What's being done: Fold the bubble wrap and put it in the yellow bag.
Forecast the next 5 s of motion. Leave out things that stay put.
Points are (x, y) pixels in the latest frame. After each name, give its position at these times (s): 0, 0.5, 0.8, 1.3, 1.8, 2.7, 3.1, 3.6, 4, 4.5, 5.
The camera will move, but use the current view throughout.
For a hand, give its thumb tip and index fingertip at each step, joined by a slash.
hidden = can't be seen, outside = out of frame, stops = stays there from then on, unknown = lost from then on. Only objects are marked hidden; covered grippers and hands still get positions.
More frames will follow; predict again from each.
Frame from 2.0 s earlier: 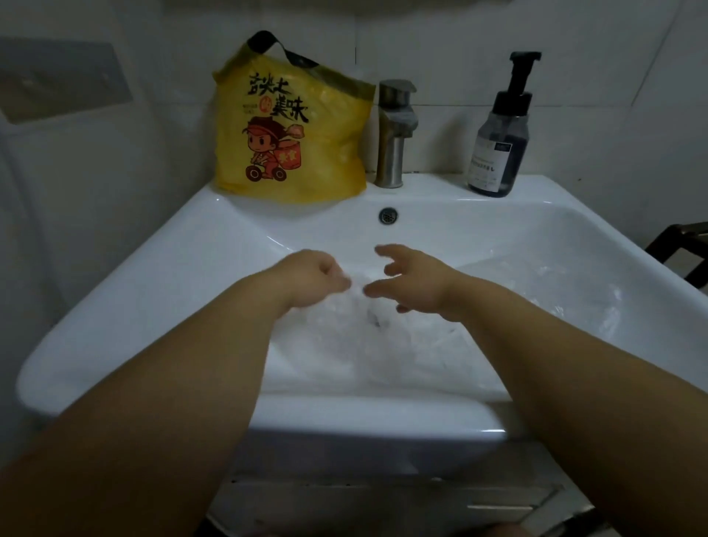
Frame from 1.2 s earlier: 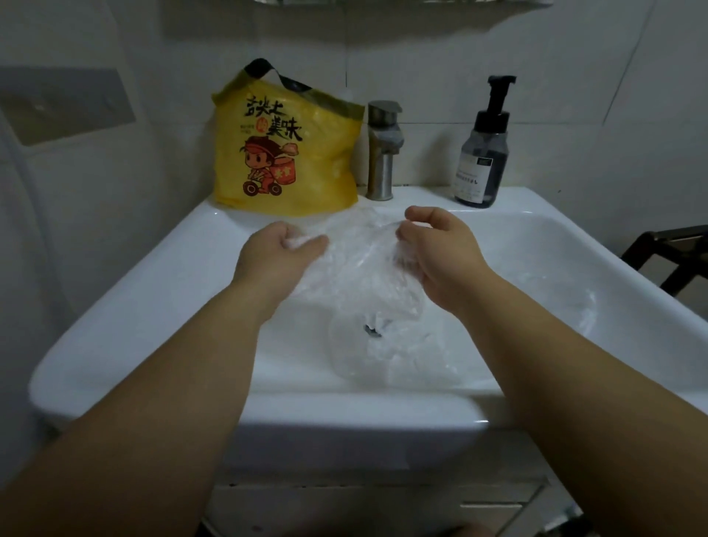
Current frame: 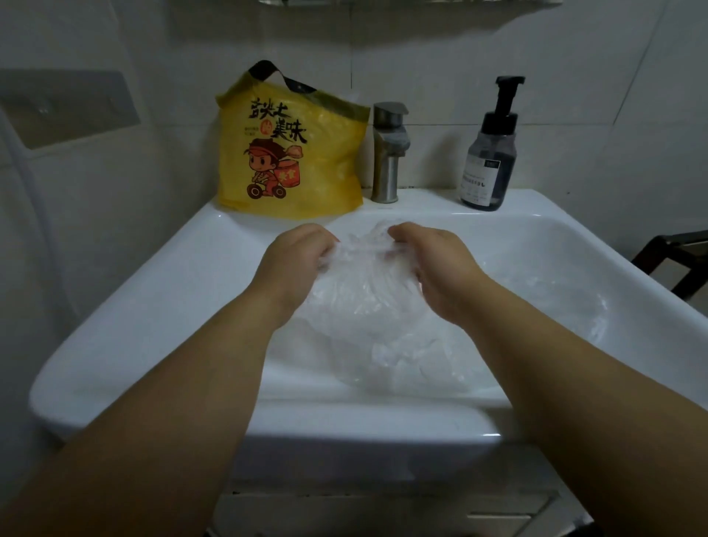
clear plastic wrap: (363, 286) (373, 275) (393, 293) (372, 249) (346, 224) (360, 255) (358, 242) (365, 243) (343, 235) (337, 234) (320, 217)
left hand: (337, 238)/(338, 256) (342, 232)/(344, 263) (368, 250)/(367, 241) (356, 229)/(364, 235) (306, 184)/(313, 204) (334, 246)/(327, 212) (316, 219)/(320, 220) (331, 252)/(330, 237) (302, 227)/(304, 208) (297, 236)/(302, 207) (394, 234)/(394, 253)
right hand: (387, 229)/(380, 243) (402, 215)/(391, 227) (395, 209)/(388, 233) (422, 185)/(402, 210) (429, 198)/(418, 213) (394, 260)/(402, 220) (406, 219)/(401, 224) (411, 222)/(406, 223) (374, 263)/(368, 265) (375, 240)/(360, 254) (352, 259)/(348, 265)

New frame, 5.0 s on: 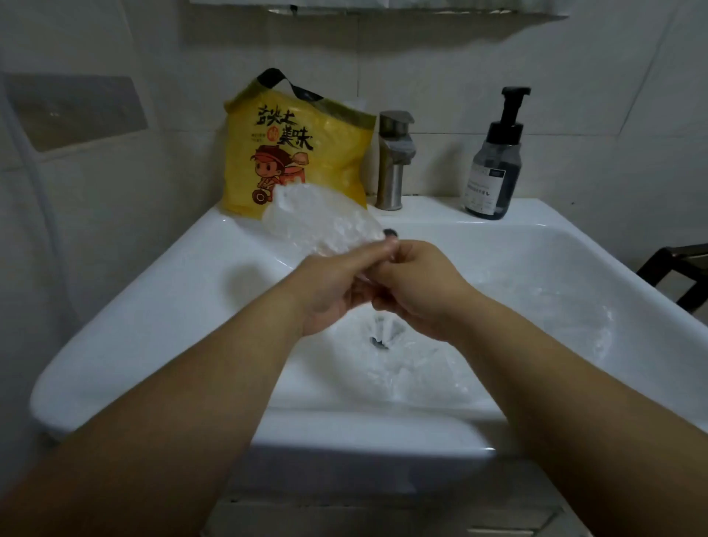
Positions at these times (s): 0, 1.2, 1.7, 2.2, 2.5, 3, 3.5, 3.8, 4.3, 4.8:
clear plastic wrap: (326, 225) (340, 261) (368, 263) (366, 248) (371, 254) (375, 262) (369, 266) (370, 260) (371, 250) (371, 257)
left hand: (400, 243)/(399, 261) (337, 255)/(340, 250) (357, 277)/(380, 246) (348, 239)/(349, 235) (343, 255)/(353, 239) (340, 252)/(355, 244) (354, 276)/(352, 258) (362, 280)/(362, 247) (356, 268)/(364, 232) (361, 276)/(366, 245)
right hand: (357, 267)/(353, 273) (336, 277)/(330, 279) (363, 250)/(390, 236) (373, 245)/(361, 243) (387, 258)/(374, 242) (405, 251)/(391, 246) (378, 277)/(372, 248) (383, 231)/(369, 252) (382, 262)/(379, 232) (379, 268)/(378, 236)

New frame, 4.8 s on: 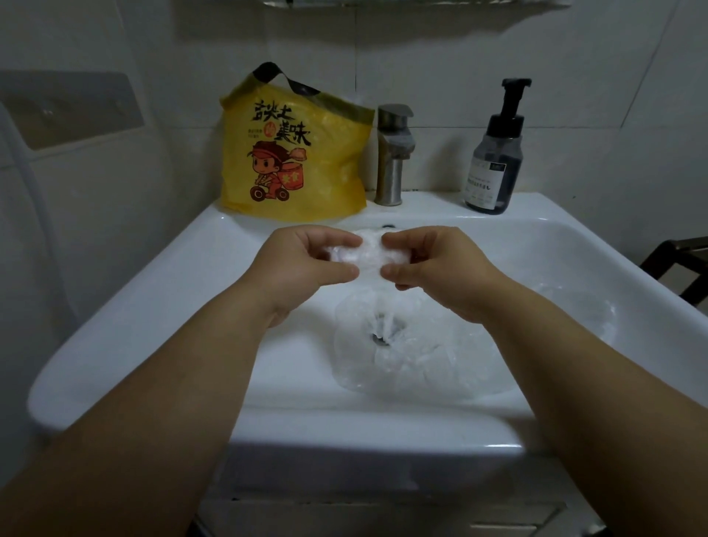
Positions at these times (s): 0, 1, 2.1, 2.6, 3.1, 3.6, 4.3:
clear plastic wrap: (370, 254) (373, 260) (372, 258) (370, 267) (373, 246) (361, 238) (340, 241)
left hand: (360, 272)/(365, 241) (353, 256)/(354, 247) (355, 257)/(360, 245) (338, 254)/(357, 256) (359, 243)/(365, 248) (352, 226)/(355, 218) (337, 196)/(362, 227)
right hand: (378, 264)/(377, 232) (390, 250)/(382, 250) (387, 259)/(380, 241) (394, 272)/(376, 256) (383, 237)/(384, 255) (379, 253)/(374, 255) (356, 255)/(353, 267)

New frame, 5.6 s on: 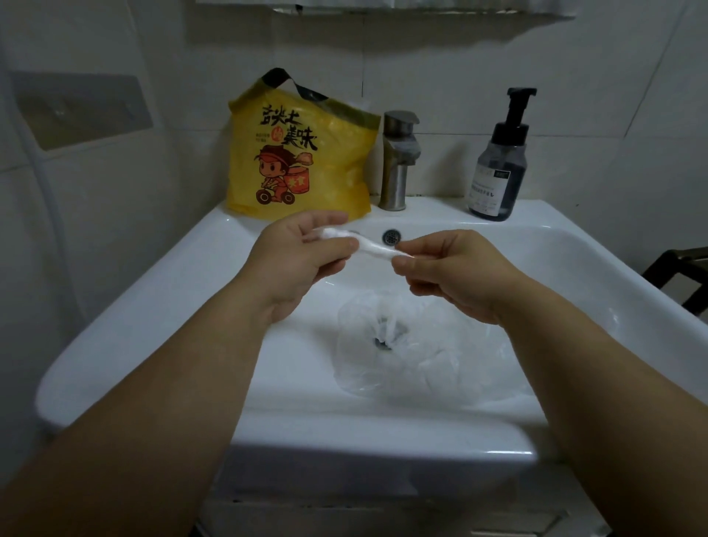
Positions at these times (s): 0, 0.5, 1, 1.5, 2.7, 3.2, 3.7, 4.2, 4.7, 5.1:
clear plastic wrap: (365, 244) (338, 245) (361, 197) (338, 83) hidden hidden hidden hidden hidden hidden
clear plastic wrap: (421, 360) (421, 360) (421, 360) (421, 360) (421, 360) (421, 360) (395, 270) (391, 266) (393, 298) (397, 291)
left hand: (357, 240)/(353, 214) (337, 190)/(372, 223) (342, 170)/(345, 178) (310, 74)/(319, 69) (284, 72)/(275, 45) (369, 232)/(371, 224) (408, 240)/(372, 241) (355, 194)/(389, 223) (433, 291)/(423, 247) (393, 254)/(392, 263)
right hand: (392, 261)/(386, 250) (362, 263)/(355, 263) (388, 203)/(382, 206) (371, 95)/(364, 95) (351, 60)/(334, 56) (396, 268)/(397, 260) (405, 241)/(397, 247) (408, 220)/(385, 239) (362, 233)/(362, 241) (423, 211)/(388, 219)

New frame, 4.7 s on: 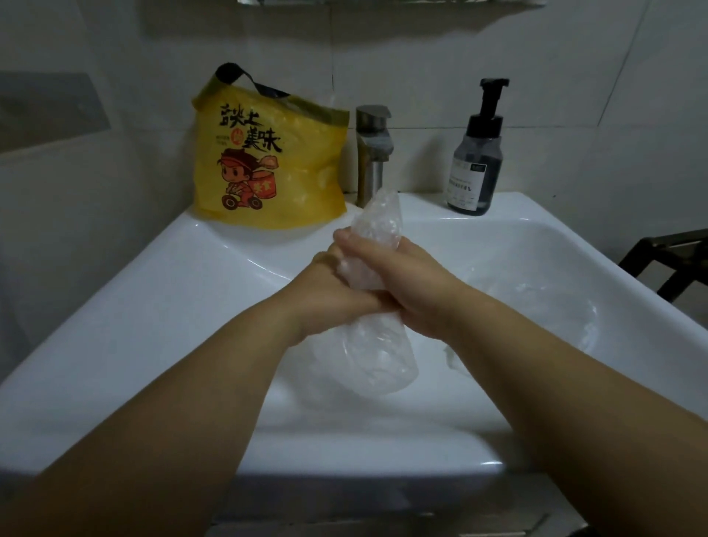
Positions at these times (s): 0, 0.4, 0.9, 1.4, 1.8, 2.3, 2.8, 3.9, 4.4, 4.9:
clear plastic wrap: (374, 299) (377, 292) (351, 254) (352, 268) (358, 278) (358, 253) (366, 252) (372, 247) (379, 222) (386, 201)
left hand: (410, 294)/(399, 247) (368, 256)/(368, 264) (338, 238)/(353, 247) (327, 223)/(334, 245) (345, 222)/(351, 234) (302, 199)/(322, 217) (306, 203)/(280, 177) (307, 207)/(278, 195) (366, 276)/(364, 270) (383, 274)/(375, 255)
right hand: (332, 235)/(335, 244) (396, 210)/(360, 219) (370, 230)/(390, 232) (393, 207)/(385, 216) (367, 246)/(376, 187) (380, 235)/(390, 190) (417, 215)/(429, 191) (416, 202)/(419, 204) (440, 165)/(384, 209) (396, 199)/(373, 206)

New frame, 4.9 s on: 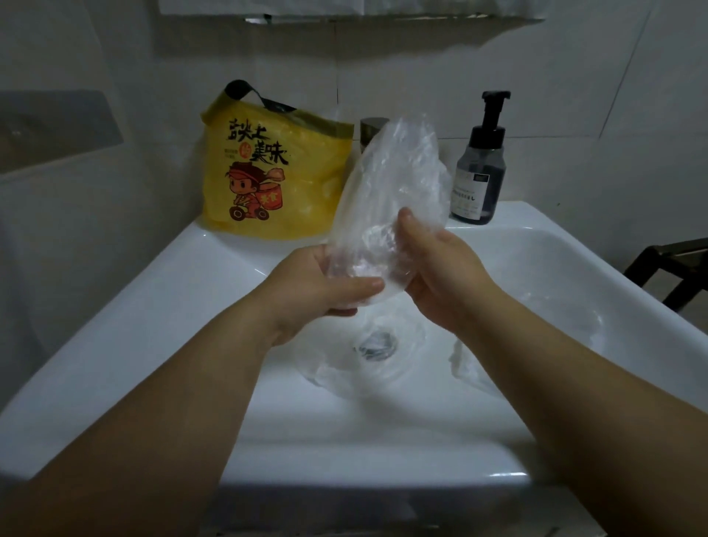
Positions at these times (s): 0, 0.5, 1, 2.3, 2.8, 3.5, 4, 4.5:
clear plastic wrap: (389, 210) (401, 231) (355, 303) (371, 257) (354, 256) (374, 260) (362, 294) (365, 280)
left hand: (387, 285)/(379, 265) (388, 319)/(388, 317) (379, 280)/(377, 279) (366, 242)/(379, 242) (336, 239)/(339, 236) (350, 269)/(371, 246) (362, 272)/(358, 280) (362, 293)/(364, 265)
right hand: (399, 210)/(377, 217) (394, 209)/(367, 225) (375, 231)/(345, 253) (373, 236)/(396, 226) (356, 263)/(345, 261) (399, 267)/(395, 245) (363, 265)/(355, 281) (371, 294)/(364, 248)

